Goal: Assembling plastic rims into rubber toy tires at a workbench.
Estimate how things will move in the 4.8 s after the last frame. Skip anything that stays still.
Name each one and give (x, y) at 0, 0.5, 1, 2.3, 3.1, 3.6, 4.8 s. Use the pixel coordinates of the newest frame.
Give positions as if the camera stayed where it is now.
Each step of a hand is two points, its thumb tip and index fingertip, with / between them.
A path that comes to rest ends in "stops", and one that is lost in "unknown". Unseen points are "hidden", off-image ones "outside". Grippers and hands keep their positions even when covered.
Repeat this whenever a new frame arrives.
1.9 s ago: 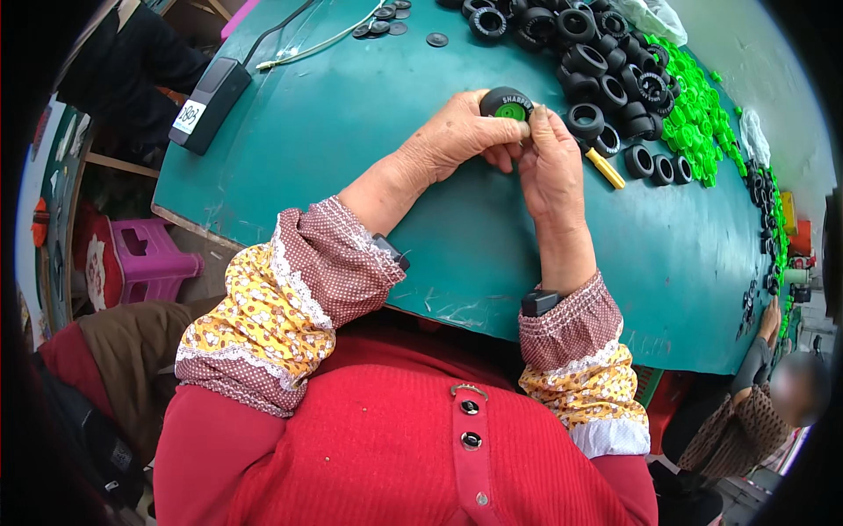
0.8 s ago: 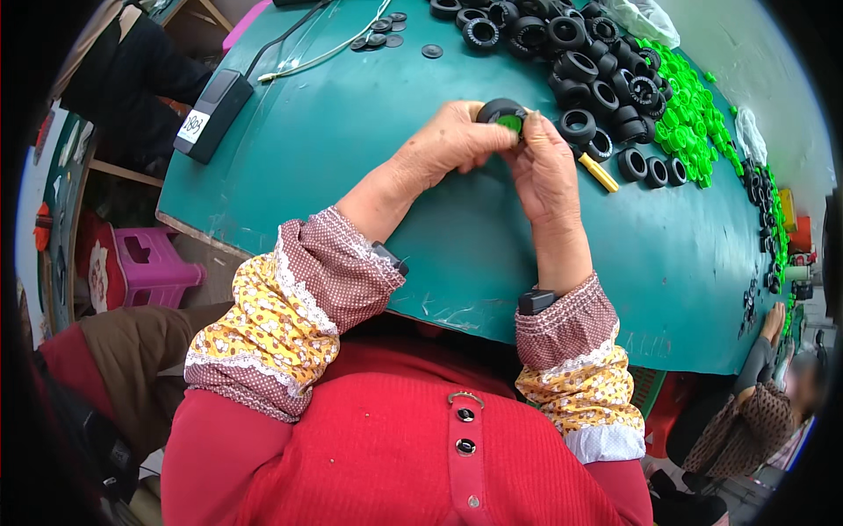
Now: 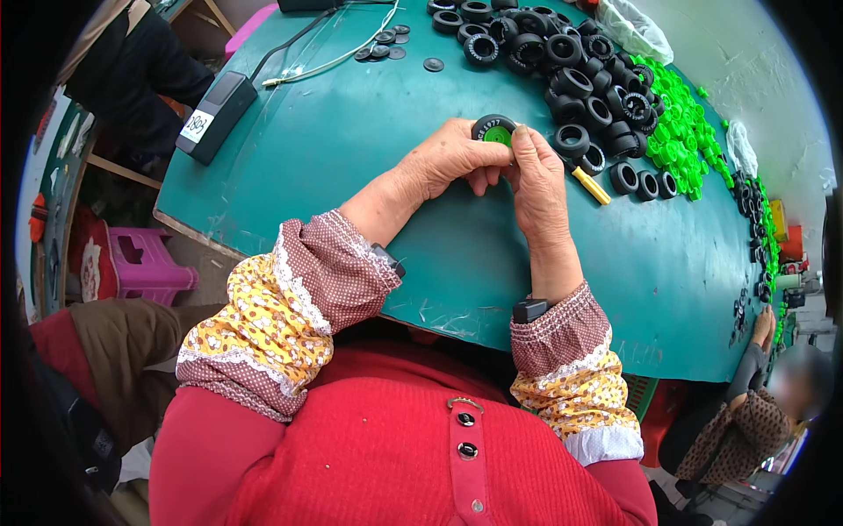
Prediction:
black toy tire with green rim: (495, 135) (498, 140) (507, 152) (500, 141) (505, 141) (505, 140) (498, 134)
left hand: (515, 153)/(507, 162) (517, 159)/(512, 167) (515, 174)/(513, 178) (505, 163)/(505, 173) (493, 122)/(493, 143) (501, 135)/(495, 149) (496, 133)/(492, 140)
right hand: (522, 129)/(498, 128) (522, 128)/(499, 129) (531, 134)/(508, 137) (527, 132)/(511, 123) (491, 149)/(505, 127) (521, 138)/(507, 133) (513, 137)/(498, 144)

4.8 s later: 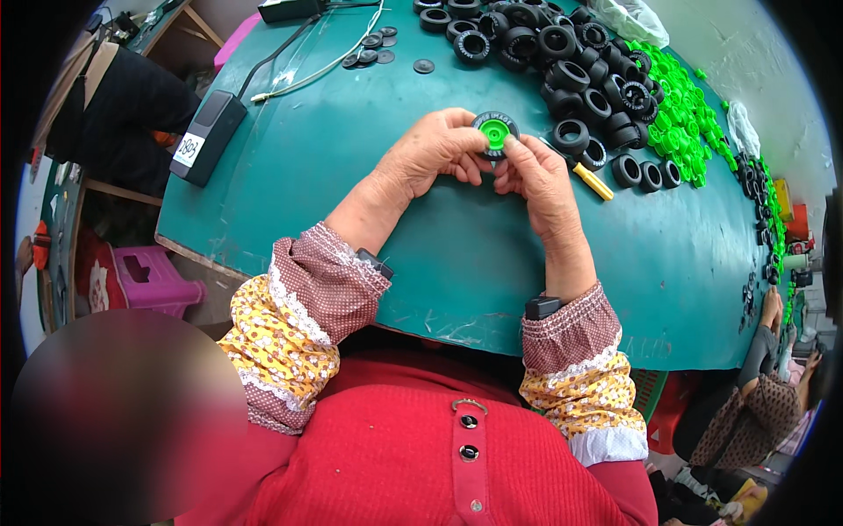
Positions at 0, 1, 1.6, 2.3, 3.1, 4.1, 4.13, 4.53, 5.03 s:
black toy tire with green rim: (494, 135) (499, 150) (503, 155) (507, 155) (487, 138) (479, 134) (487, 140) (492, 140) (478, 141)
left hand: (492, 135)/(488, 142) (509, 159)/(506, 164) (518, 167)/(518, 165) (520, 163)/(519, 164) (463, 98)/(493, 127) (500, 143)/(484, 104) (506, 152)/(490, 96) (515, 161)/(517, 141) (501, 143)/(500, 135)
right hand: (510, 138)/(495, 145) (521, 130)/(499, 138) (528, 132)/(501, 138) (530, 129)/(505, 136) (470, 167)/(497, 118) (498, 142)/(488, 127) (506, 139)/(484, 133) (518, 133)/(499, 120) (570, 175)/(576, 164)

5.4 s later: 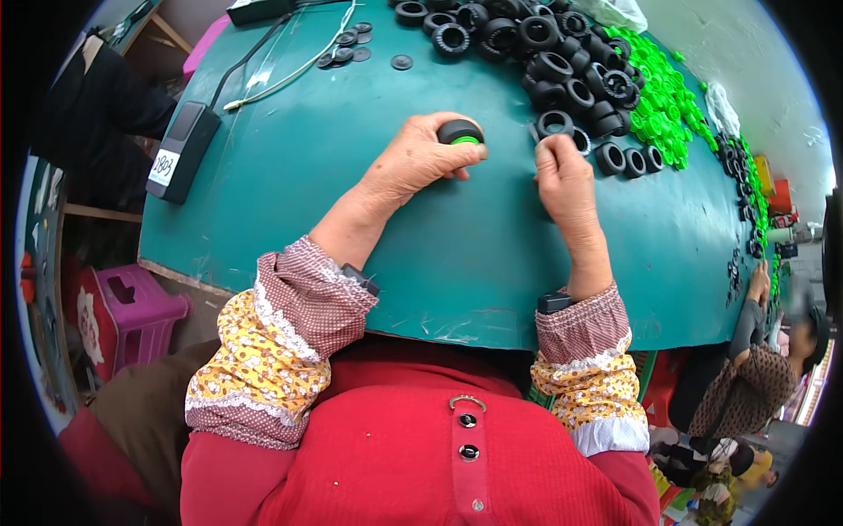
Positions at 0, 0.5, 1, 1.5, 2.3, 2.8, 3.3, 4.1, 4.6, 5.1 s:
yellow-handled screwdriver: (545, 155) (496, 160) (481, 163) (485, 164) (492, 166) hidden hidden hidden hidden hidden
left hand: (484, 151)/(479, 138) (479, 148)/(474, 122) (455, 142)/(461, 112) (445, 144)/(456, 124) (468, 150)/(466, 122) (475, 159)/(476, 135) (472, 162)/(477, 137) (479, 149)/(481, 121) (473, 162)/(478, 141) (481, 154)/(487, 126)
right hand: (541, 147)/(543, 152) (499, 147)/(491, 123) (484, 171)/(475, 142) (481, 167)/(474, 145) (488, 157)/(489, 158) (485, 153)/(489, 170) (479, 154)/(484, 174) (485, 143)/(483, 165) (480, 153)/(486, 174) (490, 146)/(492, 173)

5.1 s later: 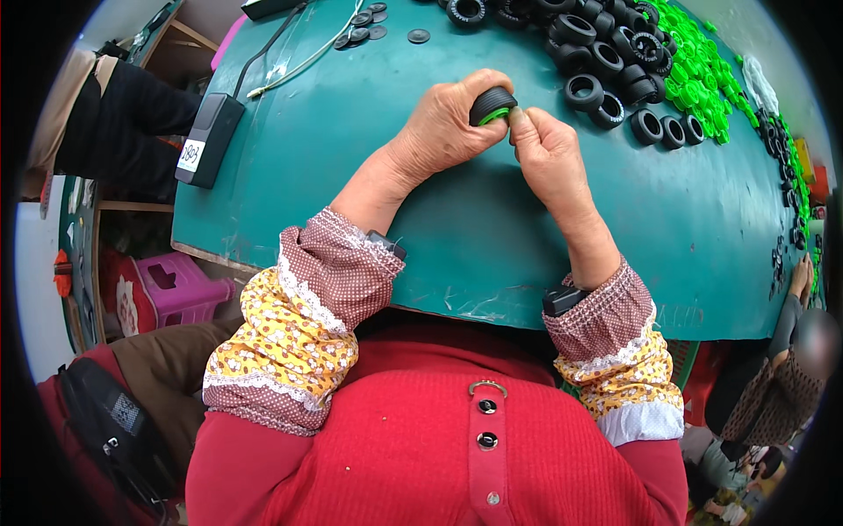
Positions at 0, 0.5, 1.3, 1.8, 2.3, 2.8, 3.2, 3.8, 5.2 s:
black toy tire with green rim: (493, 108) (491, 112) (493, 110) (409, 58) (490, 96) (504, 111) (508, 118) (508, 123) (512, 134)
yellow-handled screwdriver: hidden hidden hidden (554, 119) (562, 121) (584, 128) stops
left hand: (504, 121)/(507, 91) (498, 132)/(498, 104) (501, 123)/(500, 101) (405, 36)/(426, 52) (487, 74)/(498, 91) (510, 96)/(511, 112) (509, 99)/(511, 112) (515, 126)/(516, 114) (518, 135)/(516, 135)
right hand: (512, 111)/(518, 141) (499, 119)/(507, 141) (504, 116)/(511, 139) (543, 108)/(556, 126) (561, 118)/(568, 115) (511, 118)/(507, 110) (487, 142)/(511, 95) (486, 146)/(510, 97) (510, 154)/(516, 99)

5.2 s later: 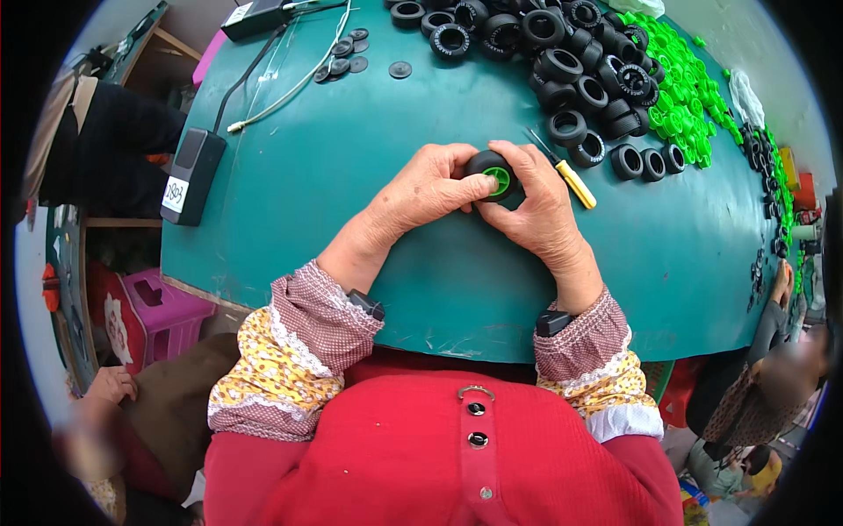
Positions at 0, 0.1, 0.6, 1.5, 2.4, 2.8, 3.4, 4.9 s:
black toy tire with green rim: (491, 178) (491, 175) (500, 162) (483, 165) (490, 174) (485, 178) (489, 171) (471, 149)
left hand: (497, 182)/(495, 176) (496, 181)/(493, 178) (490, 158)/(488, 152) (463, 148)/(466, 148) (477, 168)/(481, 167) (483, 186)/(483, 174) (485, 170)/(493, 164) (478, 145)/(483, 142)
right hand: (489, 196)/(496, 144) (488, 195)/(495, 144) (494, 185)/(505, 135) (483, 186)/(496, 141) (493, 197)/(499, 141) (489, 201)/(497, 142) (472, 193)/(494, 147) (475, 174)/(486, 128)

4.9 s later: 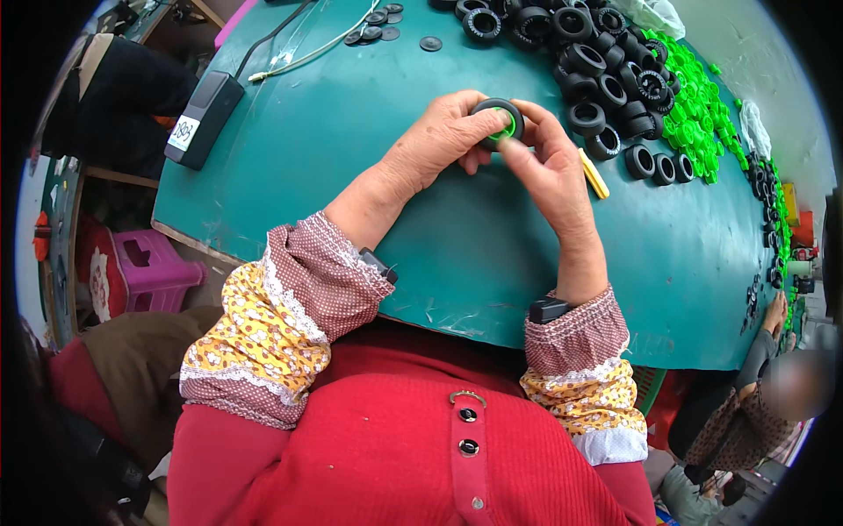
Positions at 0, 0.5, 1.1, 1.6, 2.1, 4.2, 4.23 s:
black toy tire with green rim: (497, 124) (508, 142) (525, 146) (512, 159) (511, 154) (508, 157) (507, 160)
left hand: (505, 118)/(507, 120) (520, 132)/(530, 134) (515, 129)/(526, 148) (512, 128)/(521, 144) (514, 160)/(523, 158) (518, 148)/(526, 149) (521, 158)/(528, 157)
right hand: (499, 147)/(512, 108) (477, 166)/(510, 119) (487, 158)/(522, 129) (481, 176)/(510, 117) (473, 174)/(516, 103) (476, 174)/(513, 111) (476, 176)/(510, 113)

